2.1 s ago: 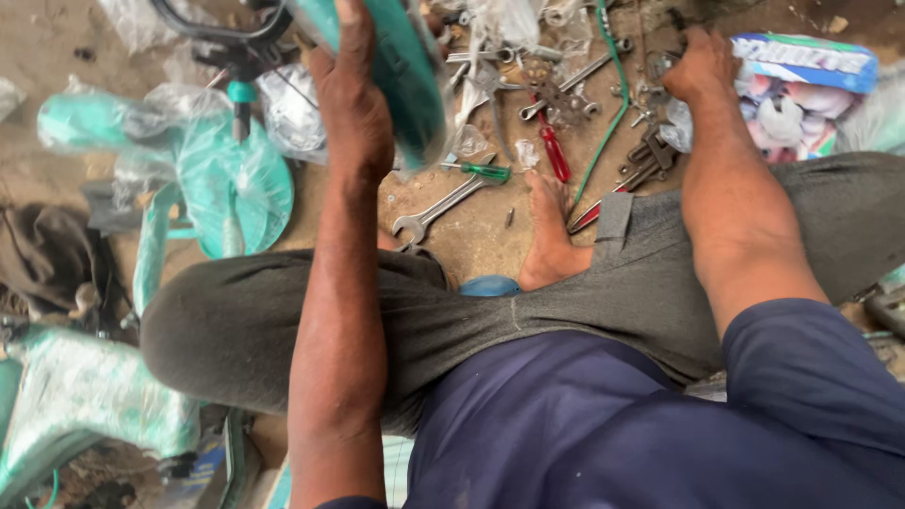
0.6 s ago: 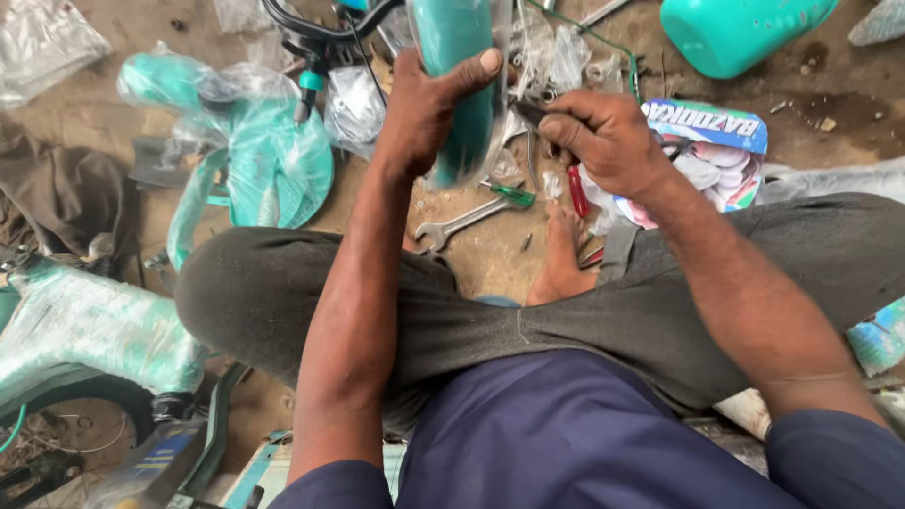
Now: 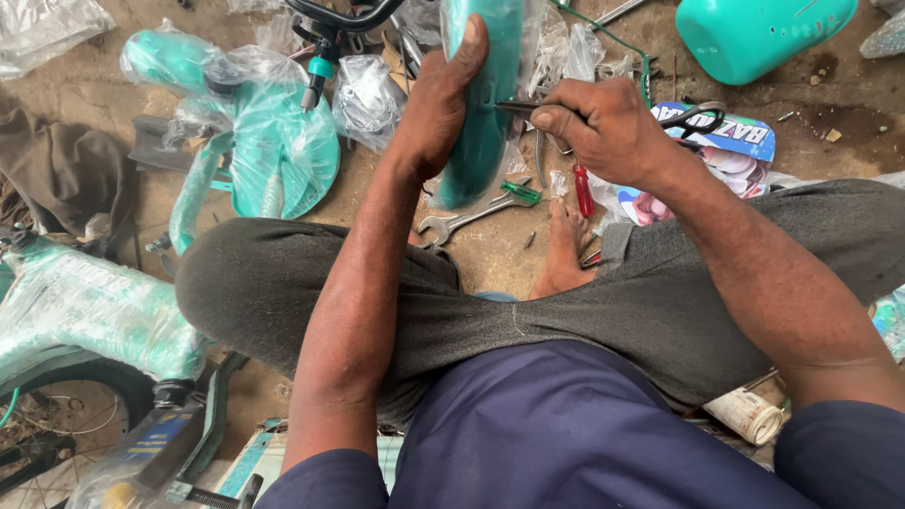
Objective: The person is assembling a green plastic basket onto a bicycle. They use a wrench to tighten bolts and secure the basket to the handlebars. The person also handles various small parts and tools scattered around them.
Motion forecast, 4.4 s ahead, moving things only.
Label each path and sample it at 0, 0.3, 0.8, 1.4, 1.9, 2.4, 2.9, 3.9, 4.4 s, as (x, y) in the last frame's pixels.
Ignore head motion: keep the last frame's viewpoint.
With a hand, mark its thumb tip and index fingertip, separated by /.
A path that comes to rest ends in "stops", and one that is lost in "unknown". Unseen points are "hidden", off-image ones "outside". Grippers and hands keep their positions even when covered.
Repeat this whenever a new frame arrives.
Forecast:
teal mudguard in plastic wrap: (488, 85) (499, 92) (515, 132) (513, 126) (520, 137) (498, 120) (484, 73) (521, 61) (526, 79)
black-handled scissors: (653, 122) (674, 123) (707, 46) (647, 41) (684, 41) (706, 104) (672, 153) (630, 142) (612, 138)
left hand: (472, 28)/(512, 66) (486, 57)/(515, 85) (523, 91)/(536, 145) (523, 97)/(539, 150) (522, 98)/(534, 163) (502, 71)/(511, 125) (495, 66)/(502, 86) (519, 91)/(523, 78) (537, 94)/(535, 67)
right hand: (535, 116)/(545, 127) (539, 133)/(554, 138) (563, 140)/(572, 122) (560, 135)/(581, 123) (552, 150)/(583, 125) (553, 141)/(562, 133) (550, 137)/(560, 156) (519, 134)/(511, 141) (498, 144)/(500, 132)

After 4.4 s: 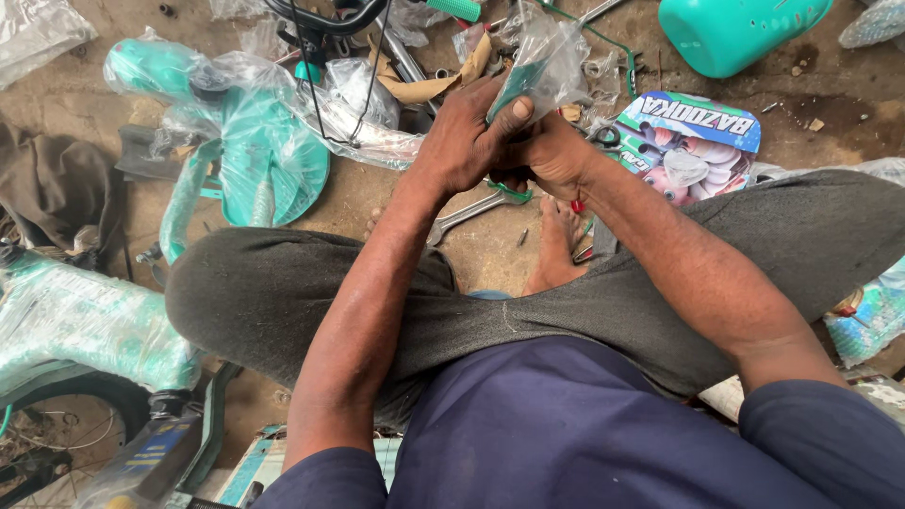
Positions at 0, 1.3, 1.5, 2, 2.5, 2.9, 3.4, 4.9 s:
teal mudguard in plastic wrap: (518, 88) (499, 76) (504, 74) (522, 83) (534, 104) (575, 58) hidden (826, 76)
teal plastic basket: (735, 28) (735, 28) (735, 28) (735, 28) (735, 28) (735, 28) (735, 28) (552, 101)
left hand: (530, 105)/(526, 76) (476, 58)/(518, 95) (479, 66)/(516, 110) (525, 112)/(530, 94) (546, 136)/(542, 71) (570, 109)/(544, 19) (543, 64)/(525, 38) (502, 116)/(472, 52)
right hand: (491, 152)/(492, 140) (491, 162)/(503, 143) (493, 155)/(500, 145) (505, 147)/(497, 148) (504, 156)/(505, 148) (603, 100)/(585, 106) (794, 135)/(791, 139) unknown

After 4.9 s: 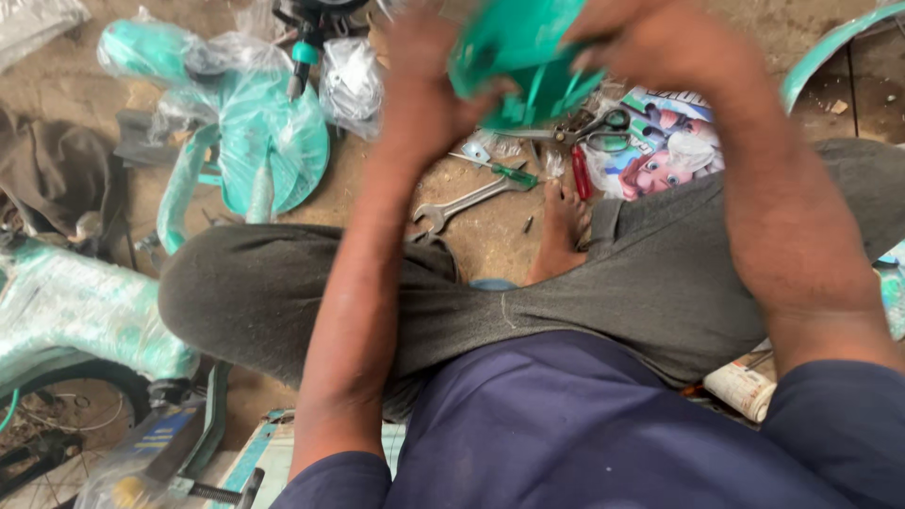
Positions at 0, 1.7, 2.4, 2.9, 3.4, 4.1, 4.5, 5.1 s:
teal plastic basket: (530, 57) outside (701, 32) (675, 48) (628, 76) (652, 49) stops
large clear plastic parts bag: (352, 88) (377, 81) (415, 70) (401, 77) (447, 49) (465, 114) (473, 106) (497, 83)
left hand: (492, 85)/(459, 16) (372, 67)/(368, 66) (432, 80)/(415, 75) (408, 106)/(403, 100) (421, 64)/(420, 58) (432, 53)/(442, 79) (461, 95)/(455, 54) (487, 99)/(464, 46)

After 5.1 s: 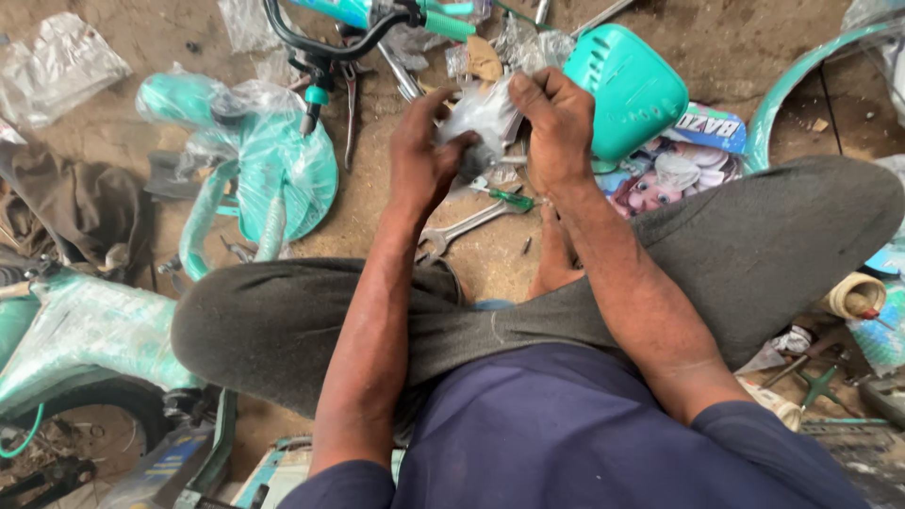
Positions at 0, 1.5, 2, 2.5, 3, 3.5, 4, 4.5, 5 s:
large clear plastic parts bag: (484, 122) (441, 139) (471, 124) (437, 126) (432, 124) (439, 113) (344, 59) (433, 120) (467, 160)
left hand: (475, 137)/(450, 91) (396, 98)/(396, 101) (446, 111)/(430, 89) (408, 99)/(403, 110) (425, 96)/(421, 97) (432, 135)/(420, 105) (340, 79)/(327, 59) (422, 129)/(437, 137) (452, 166)/(452, 159)
right hand: (519, 78)/(517, 95) (465, 123)/(477, 135) (535, 57)/(532, 64) (471, 100)/(475, 90) (420, 139)/(421, 115) (497, 47)/(497, 42) (468, 160)/(434, 150) (481, 107)/(483, 103) (497, 147)/(494, 154)

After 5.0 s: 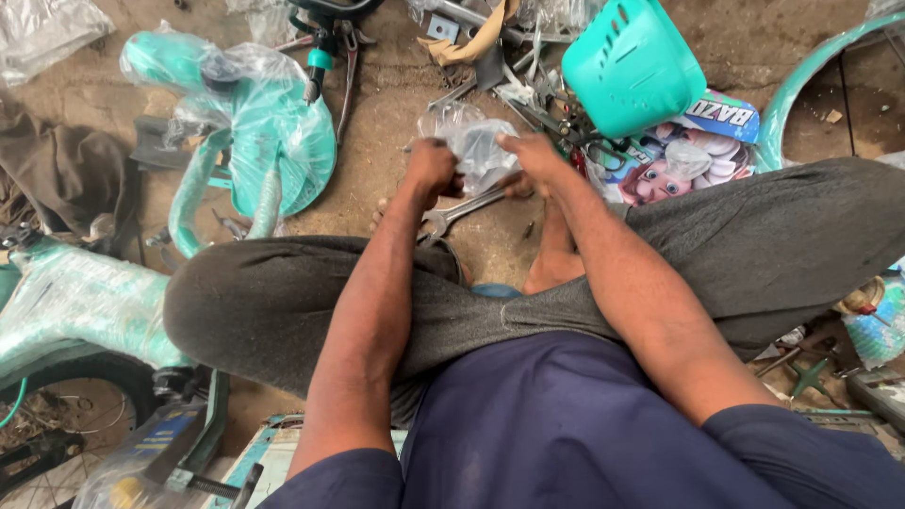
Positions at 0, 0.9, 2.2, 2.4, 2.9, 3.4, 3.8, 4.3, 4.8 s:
large clear plastic parts bag: (472, 147) (77, 118) (78, 169) stops
small clear bag of hardware: hidden (463, 176) (476, 85) stops
metal bolt with washers and nut: hidden hidden (499, 154) (500, 153) (488, 90) (488, 111) (496, 115) (492, 121) (487, 117)
left hand: (456, 152)/(456, 144) (74, 134)/(38, 132) (401, 48)/(384, 50) (403, 48)/(390, 51) (478, 114)/(478, 88) (489, 114)/(480, 111) (486, 120)/(491, 105) stops
right hand: (503, 134)/(499, 142) (469, 159)/(482, 114) (518, 128)/(514, 129) (503, 155)/(503, 148) (499, 97)/(494, 85) (501, 102)/(493, 106) (515, 88)/(499, 99) (506, 103)/(483, 95) (503, 118)/(476, 103)

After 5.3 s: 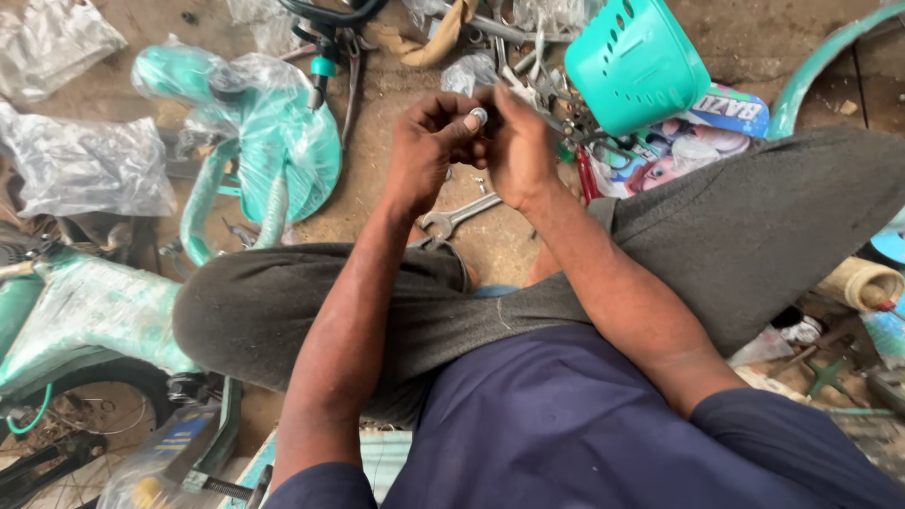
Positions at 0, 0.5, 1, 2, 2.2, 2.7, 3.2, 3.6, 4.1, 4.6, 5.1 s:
metal bolt with washers and nut: (478, 117) (464, 122) (462, 130) (455, 139) (455, 141) (453, 139) hidden hidden hidden (470, 84) (478, 86)
left hand: (473, 119)/(473, 116) (449, 110)/(450, 114) (431, 91)/(465, 113) (445, 97)/(469, 123) (445, 99)/(468, 130) (445, 94)/(461, 114) (447, 101)/(447, 110) (435, 68)/(432, 71) (440, 76)/(432, 78) (473, 93)/(469, 78) (477, 86)/(481, 72)
right hand: (512, 91)/(488, 97) (465, 130)/(462, 110) (461, 140)/(464, 113) (461, 141)/(464, 135) (467, 134)/(468, 136) (448, 139)/(460, 134) (495, 128)/(498, 133) (458, 167)/(450, 157) (468, 161)/(465, 154) (486, 77)/(482, 73) (495, 82)/(491, 78)

